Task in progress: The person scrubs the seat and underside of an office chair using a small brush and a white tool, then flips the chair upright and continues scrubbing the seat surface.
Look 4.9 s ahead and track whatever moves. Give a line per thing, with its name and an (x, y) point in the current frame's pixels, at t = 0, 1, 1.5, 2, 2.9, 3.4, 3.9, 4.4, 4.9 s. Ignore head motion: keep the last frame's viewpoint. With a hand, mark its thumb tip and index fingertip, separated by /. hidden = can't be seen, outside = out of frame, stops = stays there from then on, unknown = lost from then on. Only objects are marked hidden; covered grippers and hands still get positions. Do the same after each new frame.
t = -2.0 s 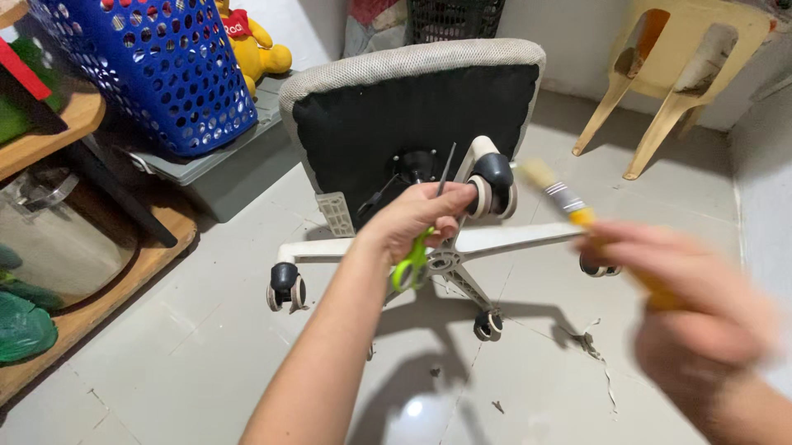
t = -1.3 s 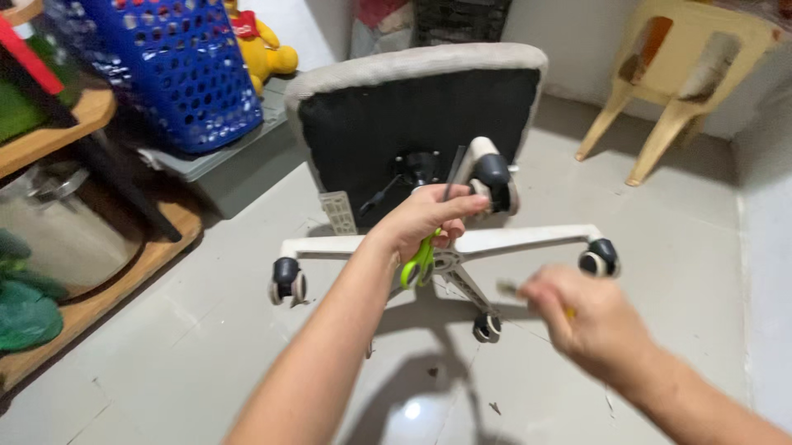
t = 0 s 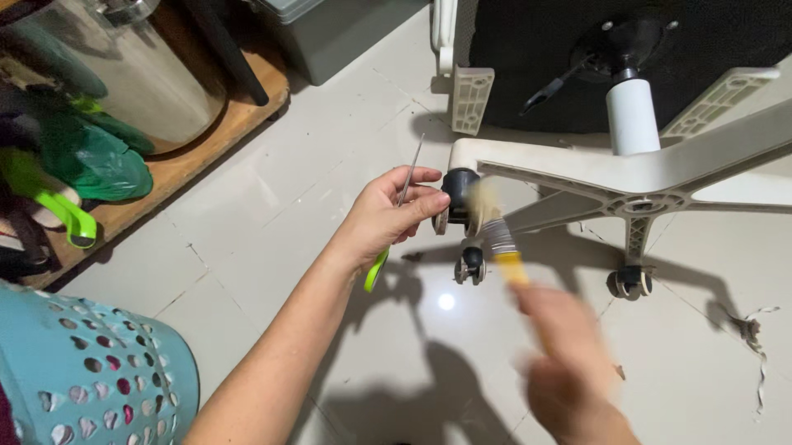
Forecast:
green-handled scissors: (392, 225) (426, 285) (436, 293) (426, 299) (578, 288) (539, 282) (536, 281) (574, 306) (564, 271)
yellow-handled paintbrush: (510, 266) (501, 280) (500, 298) (558, 312) (686, 320) (681, 299) (669, 311) (618, 333) (684, 299)
left hand: (439, 201)/(438, 178) (449, 269)/(447, 270) (459, 274)/(459, 266) (462, 305)/(452, 294) (607, 301)/(600, 289) (565, 293)/(556, 281) (565, 297)/(558, 288) (601, 331)/(615, 308) (585, 288)/(595, 276)
right hand: (524, 322)/(522, 307) (535, 266)/(513, 272) (504, 294)/(499, 298) (580, 310)/(562, 310) (703, 323)/(691, 326) (699, 304)/(694, 307) (690, 325)/(677, 321) (647, 355)/(629, 343) (701, 301)/(696, 304)

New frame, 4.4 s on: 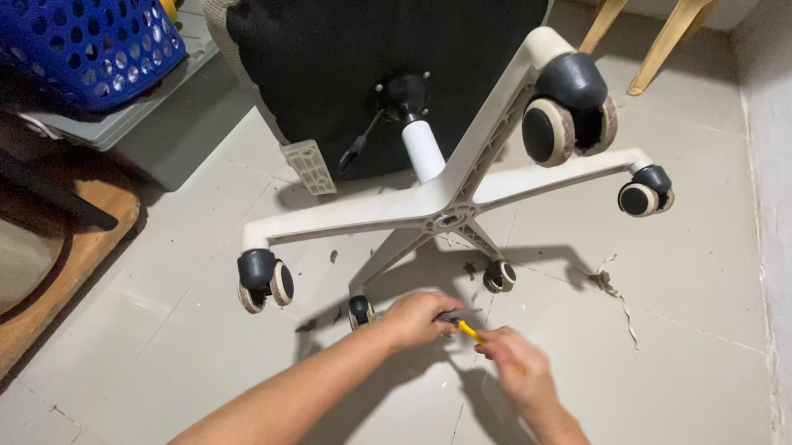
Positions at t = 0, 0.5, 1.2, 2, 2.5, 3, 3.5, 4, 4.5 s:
green-handled scissors: (431, 320) (419, 291) (420, 286) (390, 281) (382, 221) (348, 153) (324, 168) (346, 149) (345, 162)
yellow-handled paintbrush: (470, 331) (529, 280) (546, 270) (483, 262) (536, 223) (448, 127) (450, 149) stops
left hand: (455, 335)/(463, 310) (438, 300)/(445, 287) (445, 289)/(445, 279) (416, 286)/(417, 276) (385, 173)/(388, 159) (362, 139)/(355, 141) (354, 159)/(350, 153) (348, 162)/(347, 156) (347, 174)/(348, 167)
right hand: (489, 344)/(479, 338) (536, 279)/(538, 282) (557, 264)/(551, 272) (499, 288)/(492, 275) (576, 228)/(563, 233) (457, 108)/(453, 125) (434, 141)/(435, 154) stops

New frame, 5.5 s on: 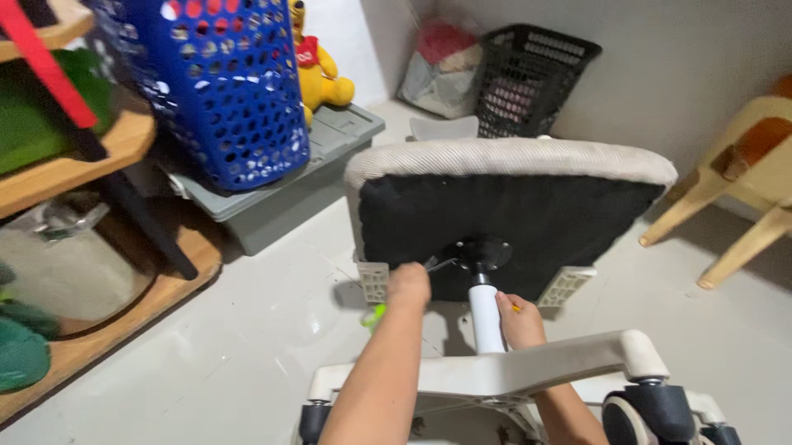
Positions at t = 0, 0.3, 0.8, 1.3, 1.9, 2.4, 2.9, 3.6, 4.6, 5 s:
green-handled scissors: (397, 293) (416, 292) (398, 288) (399, 299) (414, 297) (407, 287) (405, 294) (404, 294) (395, 285) (395, 284)
left hand: (418, 278)/(418, 276) (417, 294)/(419, 287) (409, 284)/(411, 280) (408, 280)/(411, 277) (419, 294)/(421, 287) (416, 287)/(416, 278) (420, 283)/(420, 274) (411, 297)/(415, 293) (400, 284)/(402, 282) (401, 284)/(400, 278)

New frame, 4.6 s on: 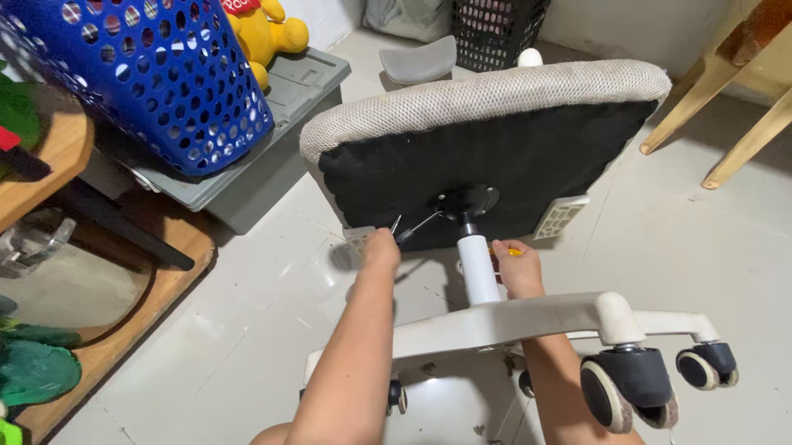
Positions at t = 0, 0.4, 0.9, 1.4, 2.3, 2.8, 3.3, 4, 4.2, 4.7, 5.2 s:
green-handled scissors: (384, 245) (383, 244) (384, 247) (388, 244) (389, 246) (385, 252) (389, 247) (376, 132) (368, 114) (373, 108) (368, 138)
yellow-handled paintbrush: (507, 252) (510, 250) (508, 250) (507, 249) (502, 211) (467, 214) (499, 170) (565, 48) (608, 72) (608, 32) (597, 48)
left hand: (387, 243)/(390, 240) (389, 243)/(387, 237) (388, 246)/(387, 238) (390, 247)/(392, 241) (392, 250)/(394, 244) (392, 249)/(392, 243) (394, 250)/(397, 246) (431, 128)/(408, 99) (431, 133)/(407, 77) (425, 119)/(403, 76) (398, 121)/(397, 114)
right hand: (496, 240)/(492, 246) (497, 241)/(494, 246) (496, 240)/(493, 245) (496, 240)/(494, 245) (498, 221)/(493, 217) (485, 218)/(473, 205) (531, 190)/(527, 185) (546, 53)/(542, 35) (505, 110)/(523, 66) (515, 90)/(530, 43) (506, 79)/(514, 41)

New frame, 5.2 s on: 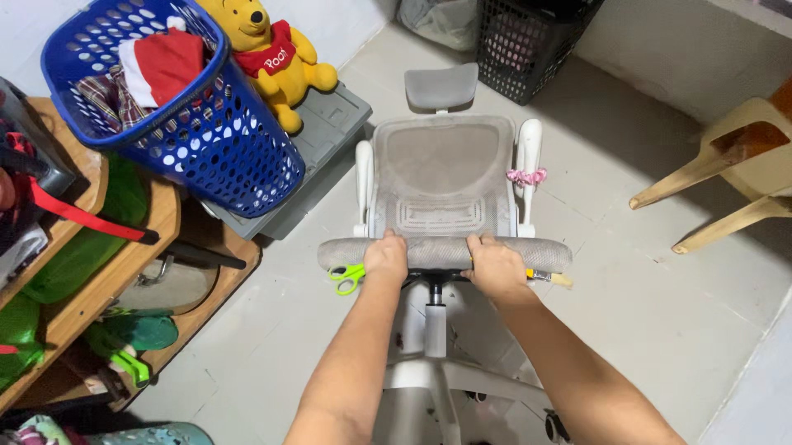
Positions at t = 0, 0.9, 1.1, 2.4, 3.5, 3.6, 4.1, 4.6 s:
green-handled scissors: (371, 268) (330, 257) (328, 261) (306, 318) (372, 291) (376, 290) (339, 306) (336, 317)
yellow-handled paintbrush: (525, 273) (590, 270) (600, 269) hidden (589, 260) hidden hidden hidden
left hand: (394, 258)/(395, 245) (368, 244)/(359, 243) (359, 252)/(353, 249) (368, 279)/(372, 289) (402, 267)/(400, 269) (407, 267)/(406, 270) (373, 285)/(367, 287) (370, 295)/(362, 299)
right hand: (461, 276)/(474, 246) (546, 234)/(547, 234) (548, 245)/(550, 249) (553, 266)/(550, 279) (539, 243)/(555, 251) (531, 238)/(546, 246) (546, 277)/(558, 287) (546, 280)/(558, 288)

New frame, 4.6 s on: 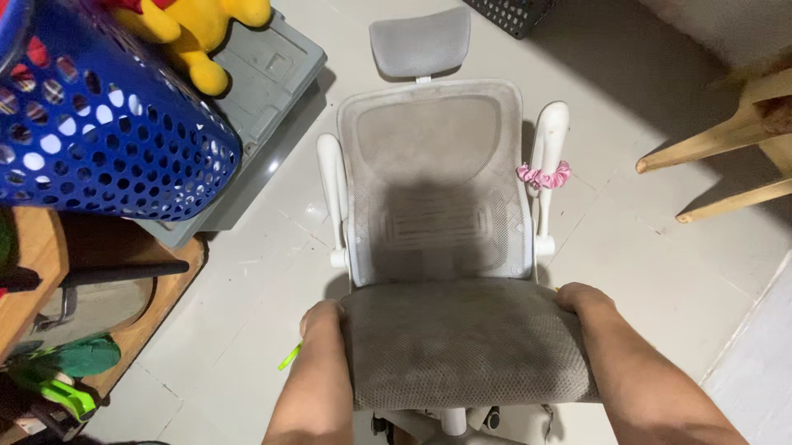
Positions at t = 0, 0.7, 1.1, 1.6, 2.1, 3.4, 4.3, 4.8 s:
gray and white office chair: (445, 282) (440, 276) (437, 272) (435, 294) (440, 292) (457, 266) (462, 228) (462, 228)
green-handled scissors: (301, 346) hidden hidden (300, 368) (299, 363) (327, 367) (243, 418) outside
yellow-handled paintbrush: hidden hidden hidden (580, 329) (590, 335) (599, 372) (545, 392) (286, 417)
left hand: (341, 316)/(333, 317) (341, 321)/(333, 328) (336, 321)/(329, 329) (335, 331)/(326, 340) (332, 329)/(322, 339) (359, 329)/(343, 313) (347, 408)/(343, 385) (197, 398)/(222, 386)
right hand: (552, 292)/(564, 300) (538, 309)/(548, 319) (535, 313)/(545, 325) (548, 324)/(552, 344) (557, 332)/(572, 349) (566, 338)/(586, 319) (525, 389)/(515, 365) (260, 373)/(248, 373)

